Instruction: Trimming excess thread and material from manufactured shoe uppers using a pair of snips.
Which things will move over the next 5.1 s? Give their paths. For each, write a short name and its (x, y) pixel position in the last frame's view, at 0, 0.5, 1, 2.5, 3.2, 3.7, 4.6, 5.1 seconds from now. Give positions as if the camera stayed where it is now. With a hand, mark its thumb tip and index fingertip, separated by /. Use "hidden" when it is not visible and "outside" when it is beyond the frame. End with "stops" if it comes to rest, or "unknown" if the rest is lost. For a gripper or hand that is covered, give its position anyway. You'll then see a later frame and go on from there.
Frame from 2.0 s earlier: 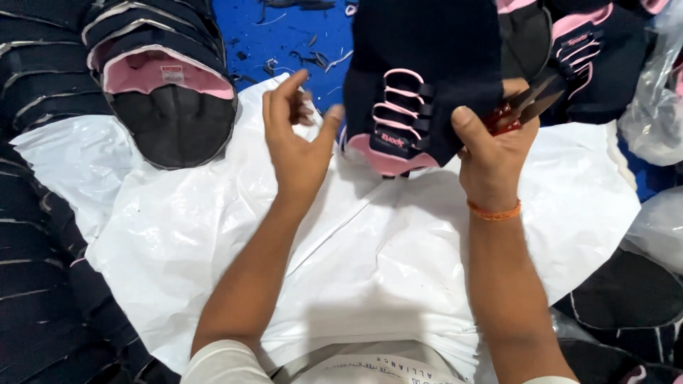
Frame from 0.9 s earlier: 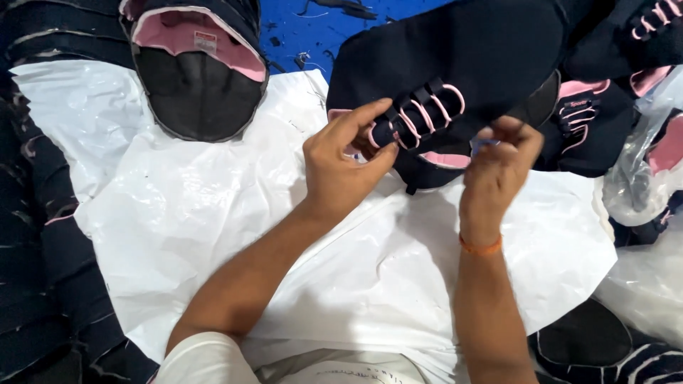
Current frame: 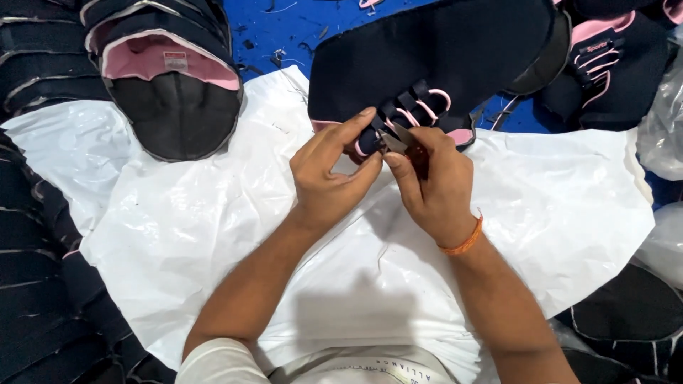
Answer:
red-handled thread snips: (408, 146) (415, 145) (401, 152) (467, 153) (482, 153) (493, 137) (516, 111) (517, 132)
navy shoe upper with pink laces: (427, 69) (419, 68) (418, 75) (435, 70) (438, 73) (396, 118) (415, 94) (415, 119)
left hand: (377, 147)/(369, 109) (377, 145)/(369, 101) (372, 151)/(373, 107) (366, 132)/(346, 87) (369, 149)/(367, 107) (357, 140)/(346, 92) (337, 108)/(327, 67) (375, 180)/(380, 155)
right hand: (387, 155)/(410, 133) (402, 153)/(431, 129) (386, 165)/(410, 141) (416, 145)/(436, 117) (446, 143)/(450, 129) (435, 170)/(435, 149) (463, 136)/(455, 99) (474, 155)/(468, 121)

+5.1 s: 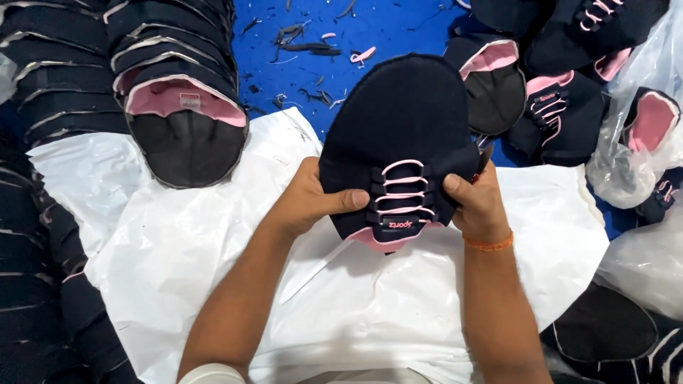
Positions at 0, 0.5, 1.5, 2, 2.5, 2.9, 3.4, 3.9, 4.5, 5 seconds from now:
red-handled thread snips: (483, 160) (482, 165) (484, 160) (488, 157) (476, 144) (471, 126) (476, 146) (466, 139) (455, 130) (450, 139)
navy shoe upper with pink laces: (398, 149) (398, 150) (401, 144) (404, 151) (381, 116) (401, 146) (386, 147) (380, 146) (182, 109) (173, 139)
left hand: (366, 201)/(369, 180) (365, 200)/(370, 179) (365, 191)/(368, 169) (366, 198)/(373, 175) (306, 100)/(331, 99) (326, 128)/(327, 110) (344, 171)/(327, 109) (339, 150)/(329, 99) (119, 71)/(113, 51) (207, 104)/(175, 89)
right hand: (449, 180)/(443, 152) (447, 179)/(441, 147) (448, 173)/(437, 147) (456, 177)/(442, 147) (450, 136)/(452, 129) (435, 138)/(428, 112) (430, 160)/(430, 135) (423, 152)/(422, 130) (428, 138)/(424, 135) (427, 137)/(426, 135)

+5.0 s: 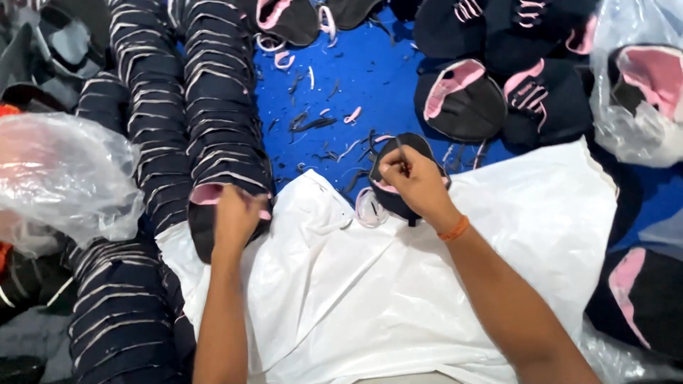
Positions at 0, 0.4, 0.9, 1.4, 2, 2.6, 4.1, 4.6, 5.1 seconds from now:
red-handled thread snips: (403, 162) (400, 156) (453, 135) (470, 144) (403, 167) (410, 167) (383, 226) (374, 229) (377, 230)
navy shoe upper with pink laces: (226, 217) (234, 205) (221, 221) stops
navy shoe upper with pink laces: (461, 100) (461, 100) (461, 100) (374, 118) (361, 184) (364, 180) (364, 238) (362, 237) (359, 236)
left hand: (252, 193)/(232, 189) (249, 169)/(209, 151) (427, 141)/(427, 116) (358, 152)/(359, 132) (332, 223)/(339, 195) (337, 217)/(332, 182) (360, 219)/(356, 222) (359, 218)/(356, 221) (355, 213)/(350, 213)
right hand: (383, 166)/(385, 165) (386, 164)/(388, 164) (426, 132)/(427, 132) (441, 130)/(456, 123) (387, 213)/(380, 169) (388, 208)/(384, 164) (380, 235)/(391, 224) (369, 239)/(383, 227) (373, 235)/(386, 228)

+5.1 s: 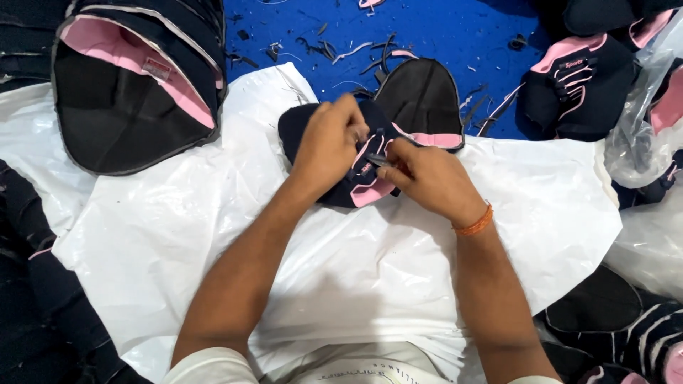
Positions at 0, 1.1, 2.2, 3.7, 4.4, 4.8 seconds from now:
red-handled thread snips: (386, 163) (493, 107) (429, 149) (414, 133) (404, 143) (404, 139)
navy shoe upper with pink laces: (341, 153) (391, 92) (383, 68) (398, 58) (395, 59) (393, 61)
left hand: (363, 133)/(358, 131) (390, 168)/(383, 179) (364, 121)/(366, 88) (377, 129)/(385, 100) (370, 123)/(381, 98) (365, 123)/(374, 95)
right hand: (382, 169)/(397, 163) (468, 123)/(474, 100) (416, 146)/(439, 129) (403, 143)/(417, 130) (388, 153)/(410, 135) (393, 151)/(408, 134)

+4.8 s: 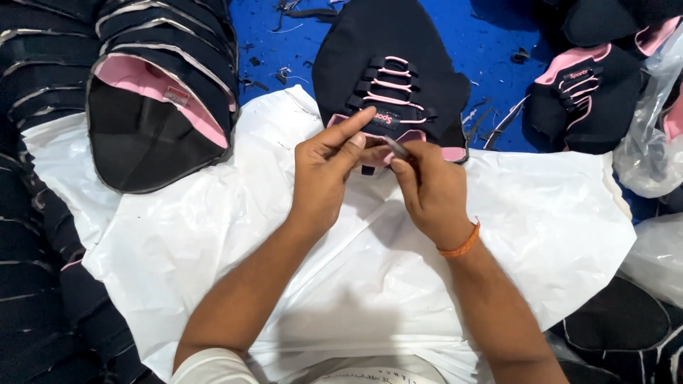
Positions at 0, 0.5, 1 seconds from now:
red-handled thread snips: (401, 153) (398, 151) (488, 107)
navy shoe upper with pink laces: (388, 80) (386, 82) (413, 88)
left hand: (362, 138)/(371, 111) (363, 137)/(374, 112) (384, 152)/(387, 129)
right hand: (391, 164)/(405, 148) (391, 161)/(405, 149) (460, 119)/(475, 102)

